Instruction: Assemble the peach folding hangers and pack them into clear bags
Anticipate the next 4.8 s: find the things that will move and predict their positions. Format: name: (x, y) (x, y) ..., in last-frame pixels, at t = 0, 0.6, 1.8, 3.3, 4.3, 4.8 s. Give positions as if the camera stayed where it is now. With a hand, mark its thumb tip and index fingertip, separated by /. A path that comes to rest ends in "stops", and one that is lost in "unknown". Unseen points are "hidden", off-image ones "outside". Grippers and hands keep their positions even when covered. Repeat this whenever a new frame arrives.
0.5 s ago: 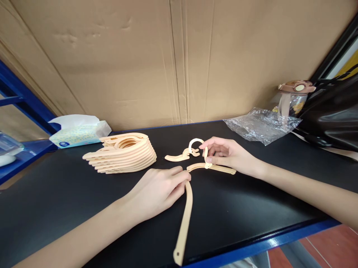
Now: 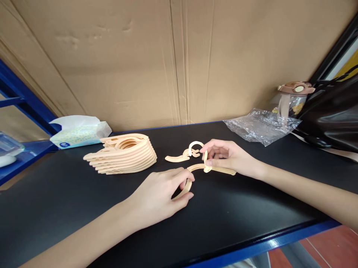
peach hanger hook: (204, 147) (205, 147) (207, 147) (207, 155) (210, 155) (212, 152)
long peach hanger arm: (179, 196) (176, 189) (183, 183) (191, 191) (191, 190) (190, 186)
left hand: (188, 192)/(191, 187) (188, 186)/(197, 181) (193, 185)/(193, 180) (196, 194)/(198, 190) (196, 192)/(194, 190) (193, 186)/(192, 185)
right hand: (206, 164)/(202, 155) (206, 164)/(198, 158) (208, 165)/(201, 158) (210, 177)/(205, 177) (209, 178)/(205, 177) (206, 171)/(204, 173)

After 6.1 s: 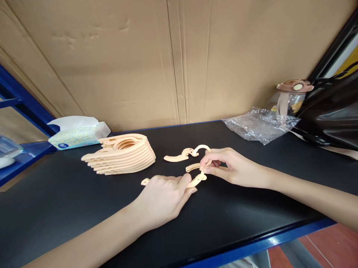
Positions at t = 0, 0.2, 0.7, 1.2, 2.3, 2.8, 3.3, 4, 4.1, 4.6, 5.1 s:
peach hanger hook: (210, 152) (209, 151) (209, 152) (207, 153) (192, 152) (187, 153) (186, 153) (187, 153) (186, 153) (190, 158) (194, 159)
long peach hanger arm: (189, 186) (188, 186) (187, 185) (186, 184) (165, 192) (161, 196) (160, 196) (161, 196) (161, 195) (163, 198) (164, 199)
long peach hanger arm: (197, 166) (197, 166) (197, 166) (197, 166) (210, 166) (218, 182) (221, 177) (215, 175) (212, 176) (199, 177) (198, 180)
left hand: (193, 186)/(183, 192) (192, 186)/(182, 192) (191, 186)/(183, 190) (192, 185)/(186, 188) (190, 172)/(193, 168) (186, 173)/(185, 178) (185, 169)/(192, 176) (186, 166)/(195, 174) (186, 165)/(194, 175) (190, 172)/(195, 180) (193, 177)/(195, 184)
right hand: (203, 170)/(203, 174) (202, 169)/(203, 174) (201, 169)/(204, 174) (199, 173)/(200, 177) (202, 170)/(195, 165) (206, 169)/(196, 170) (213, 184)/(216, 182) (209, 180)/(214, 180) (208, 179)/(211, 181) (202, 178)/(207, 180) (200, 182)/(205, 182)

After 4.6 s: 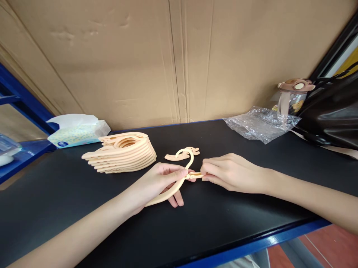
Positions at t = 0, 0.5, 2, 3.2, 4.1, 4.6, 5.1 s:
peach hanger hook: (192, 156) (196, 157) (201, 158) (200, 159) (202, 162) (199, 158) (197, 157)
long peach hanger arm: (164, 196) (166, 197) (177, 193) (162, 188) (167, 189) (165, 188) (172, 197)
long peach hanger arm: (201, 175) (200, 178) (214, 182) (212, 183) (214, 183) (213, 179) (211, 178)
left hand: (192, 170)/(197, 178) (195, 175)/(197, 182) (196, 176)/(191, 196) (192, 186)/(184, 189) (198, 195)/(187, 195) (191, 177)/(188, 187) (194, 175)/(194, 181)
right hand: (204, 177)/(209, 178) (202, 180)/(207, 181) (199, 188)/(216, 187) (199, 187)/(216, 187) (201, 193)/(218, 195) (201, 189)/(221, 187) (200, 184)/(215, 182)

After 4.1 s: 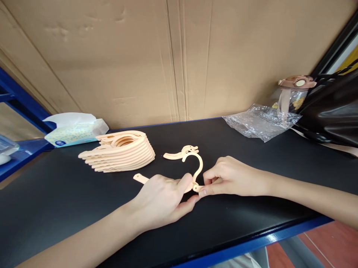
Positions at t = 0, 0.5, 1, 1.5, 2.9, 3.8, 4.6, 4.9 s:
peach hanger hook: (200, 162) (198, 157) (195, 157) (189, 154) (191, 157) (192, 157) (193, 156) (195, 155)
long peach hanger arm: (165, 188) (163, 187) (170, 197) (164, 198) (164, 198) (166, 199) (167, 197) (168, 196)
long peach hanger arm: (213, 183) (212, 178) (210, 177) (210, 175) (206, 175) (200, 178) (200, 182) (200, 183)
left hand: (196, 195)/(185, 194) (190, 176)/(186, 186) (192, 175)/(192, 180) (189, 173)/(196, 175) (192, 172)/(198, 173) (193, 173)/(198, 175) (194, 174)/(198, 179) (193, 173)/(199, 175)
right hand: (199, 193)/(217, 195) (199, 189)/(219, 186) (199, 184)/(214, 181) (200, 182)/(211, 180) (201, 180)/(202, 177) (199, 180)/(206, 176) (199, 187)/(205, 181) (199, 187)/(205, 184)

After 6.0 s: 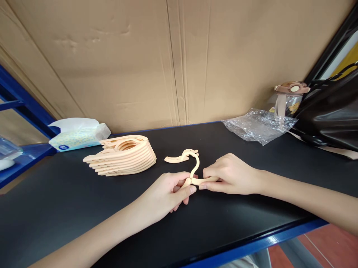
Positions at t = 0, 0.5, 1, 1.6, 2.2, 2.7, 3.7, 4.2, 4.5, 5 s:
peach hanger hook: (197, 160) (199, 162) (199, 162) (201, 162) (199, 160) (197, 157) (201, 165) (203, 166) stops
long peach hanger arm: (177, 191) (178, 191) (180, 190) (181, 190) (182, 191) (184, 195) (205, 176) stops
long peach hanger arm: (212, 179) (213, 173) (212, 164) (208, 163) (203, 160) (199, 156) (201, 159) (201, 160) stops
left hand: (200, 188)/(196, 196) (199, 186)/(190, 198) (200, 187)/(193, 199) (202, 188)/(192, 200) (201, 189)/(195, 200) (201, 201)/(195, 204) (188, 178)/(189, 179) (187, 179)/(189, 178) (187, 179)/(189, 178) (183, 171)/(186, 173)
right hand: (202, 186)/(217, 185) (203, 179)/(209, 172) (208, 178)/(207, 177) (207, 179)/(205, 178) (206, 183)/(197, 177) (203, 167)/(205, 170) (217, 159)/(211, 160) (218, 157)/(209, 160) (216, 158)/(210, 161) (208, 160)/(207, 161)

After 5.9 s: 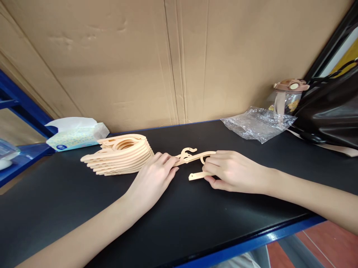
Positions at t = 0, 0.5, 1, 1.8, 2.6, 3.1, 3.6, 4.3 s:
peach hanger hook: (202, 159) (204, 154) (203, 153) (202, 151) (199, 152) stops
long peach hanger arm: (202, 154) (207, 148) (206, 147) (205, 145) (203, 144) (202, 146) stops
small peach hanger clip: (182, 159) (182, 162) (183, 170) (184, 176) (182, 175) (186, 177) (181, 172) (181, 178)
left hand: (175, 167)/(178, 164) (176, 167)/(181, 165) (178, 176)/(181, 172) (171, 176)/(177, 176) (189, 178)/(174, 184) (184, 177)/(175, 192) (180, 170)/(172, 187) (188, 183)/(174, 189)
right hand: (207, 174)/(212, 177) (212, 170)/(213, 174) (212, 171)/(212, 174) (210, 171)/(210, 174) (208, 171)/(206, 174) (205, 177)/(202, 178) (203, 176)/(200, 175) (202, 179)/(196, 173)

